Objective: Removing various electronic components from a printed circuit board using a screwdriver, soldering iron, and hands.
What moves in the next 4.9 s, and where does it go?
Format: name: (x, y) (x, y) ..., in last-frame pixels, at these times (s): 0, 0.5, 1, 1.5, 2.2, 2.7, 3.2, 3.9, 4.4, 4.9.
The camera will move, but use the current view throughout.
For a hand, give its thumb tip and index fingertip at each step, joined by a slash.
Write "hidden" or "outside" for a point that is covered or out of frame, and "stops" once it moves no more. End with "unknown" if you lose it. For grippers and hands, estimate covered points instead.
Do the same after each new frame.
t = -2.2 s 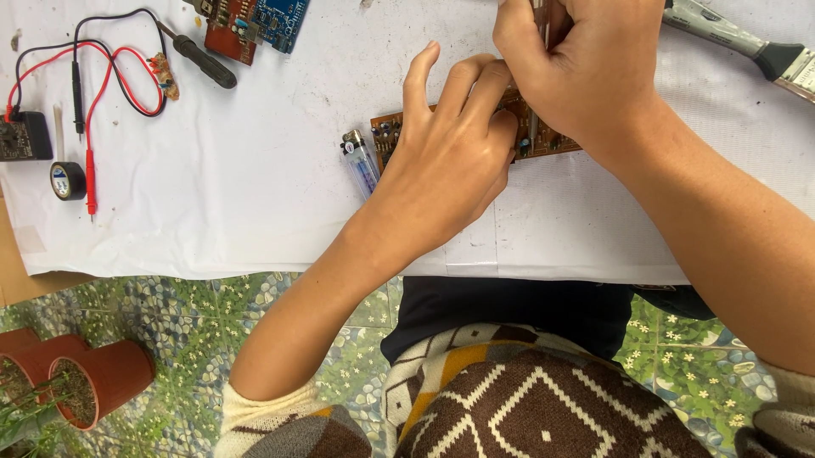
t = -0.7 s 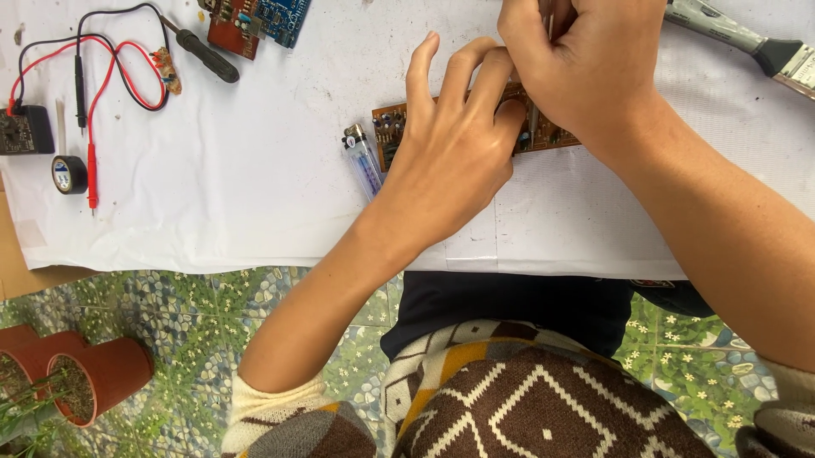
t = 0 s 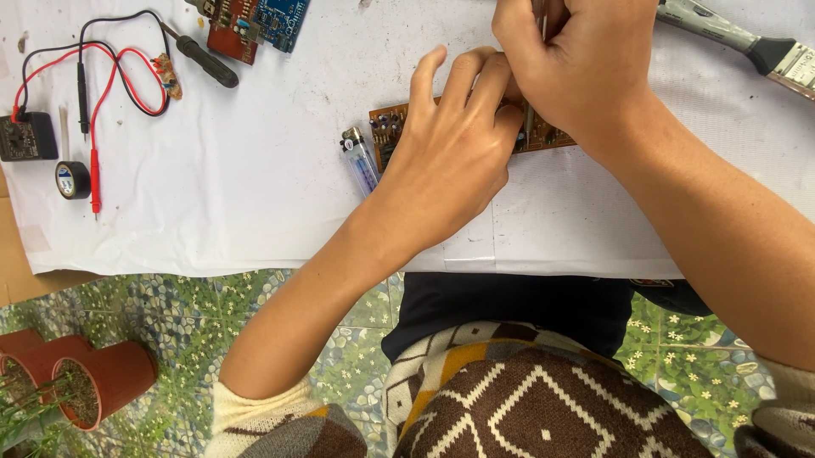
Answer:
metal soldering iron with brass end cap: (536, 45) (538, 44) (536, 44) (532, 46) (533, 45) (531, 47) (531, 46) (561, 45) (549, 46) (546, 40)
left hand: (488, 129)/(507, 111) (490, 125)/(510, 102) (491, 120)/(506, 82) (498, 136)/(505, 96) (486, 137)/(505, 101) (487, 120)/(501, 98) (497, 138)/(503, 95) (500, 148)/(504, 134) (502, 160)/(513, 125) (477, 141)/(477, 142)

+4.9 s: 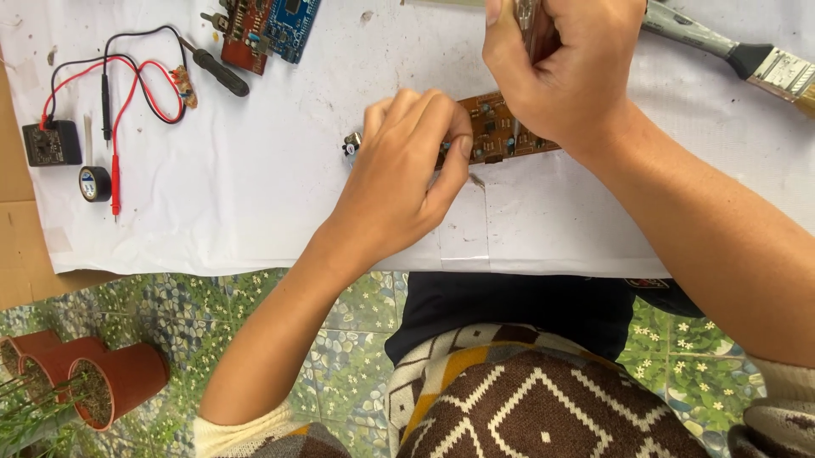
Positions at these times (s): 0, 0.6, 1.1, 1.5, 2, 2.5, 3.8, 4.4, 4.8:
metal soldering iron with brass end cap: (528, 45) (459, 117) (442, 109) outside outside (588, 25) (541, 35) (535, 35) (529, 34)
left hand: (461, 143)/(461, 144) outside unknown
right hand: outside/(522, 40) (437, 100)/(462, 115) (423, 93)/(445, 100) outside outside (545, 33)/(571, 43) (502, 28)/(532, 29) (496, 25)/(526, 29) (490, 23)/(519, 25)

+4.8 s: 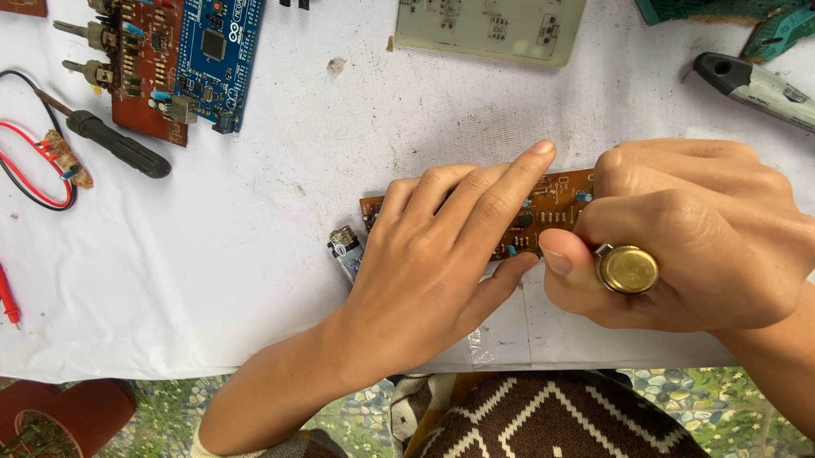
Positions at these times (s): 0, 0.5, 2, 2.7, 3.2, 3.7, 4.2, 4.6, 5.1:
metal soldering iron with brass end cap: (616, 265) (621, 265) (588, 258) (601, 246) (612, 241) (613, 253) (620, 256) (623, 250) (635, 248)
left hand: (531, 259)/(539, 153) (530, 267)/(547, 158) (540, 265)/(566, 166) (533, 269)/(550, 233) (532, 272)/(540, 250) (533, 261)/(529, 253) (534, 258)/(533, 247) (529, 263)/(533, 243) (488, 264)/(480, 251)
right hand: (542, 211)/(596, 238) (545, 216)/(600, 242) (542, 204)/(595, 242) (536, 196)/(591, 232) (543, 193)/(598, 226) (545, 203)/(598, 227) (548, 207)/(601, 227) (548, 205)/(605, 228) (557, 197)/(613, 221)

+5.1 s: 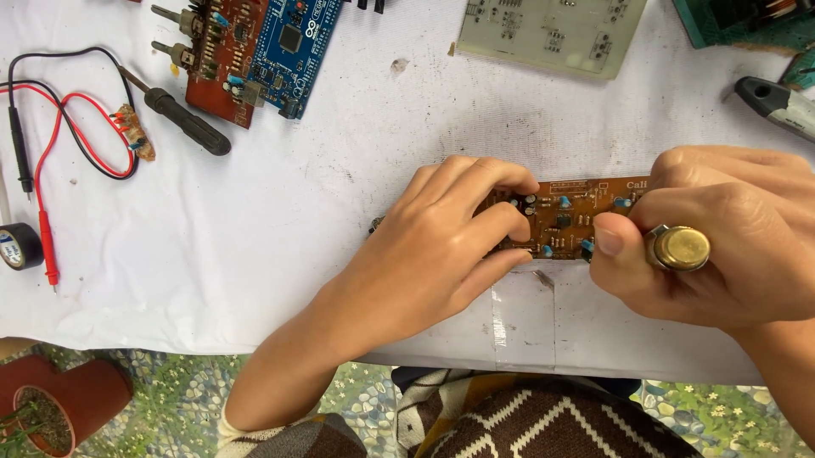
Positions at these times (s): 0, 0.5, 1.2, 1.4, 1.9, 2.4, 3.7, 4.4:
metal soldering iron with brass end cap: (669, 247) (666, 245) (681, 233) (683, 236) (692, 248) (689, 247) (686, 249) (687, 254)
left hand: (523, 255)/(517, 242) (519, 248)/(519, 243) (517, 261)/(519, 248) (508, 255)/(514, 250) (519, 246)/(520, 247) (520, 253)/(523, 249) (517, 243)/(511, 244) (512, 269)/(497, 272)
right hand: (596, 196)/(649, 221) (589, 199)/(644, 220) (609, 189)/(656, 210) (605, 194)/(653, 214) (609, 203)/(656, 230) (608, 201)/(652, 237) (603, 202)/(652, 244) (604, 207)/(651, 228)

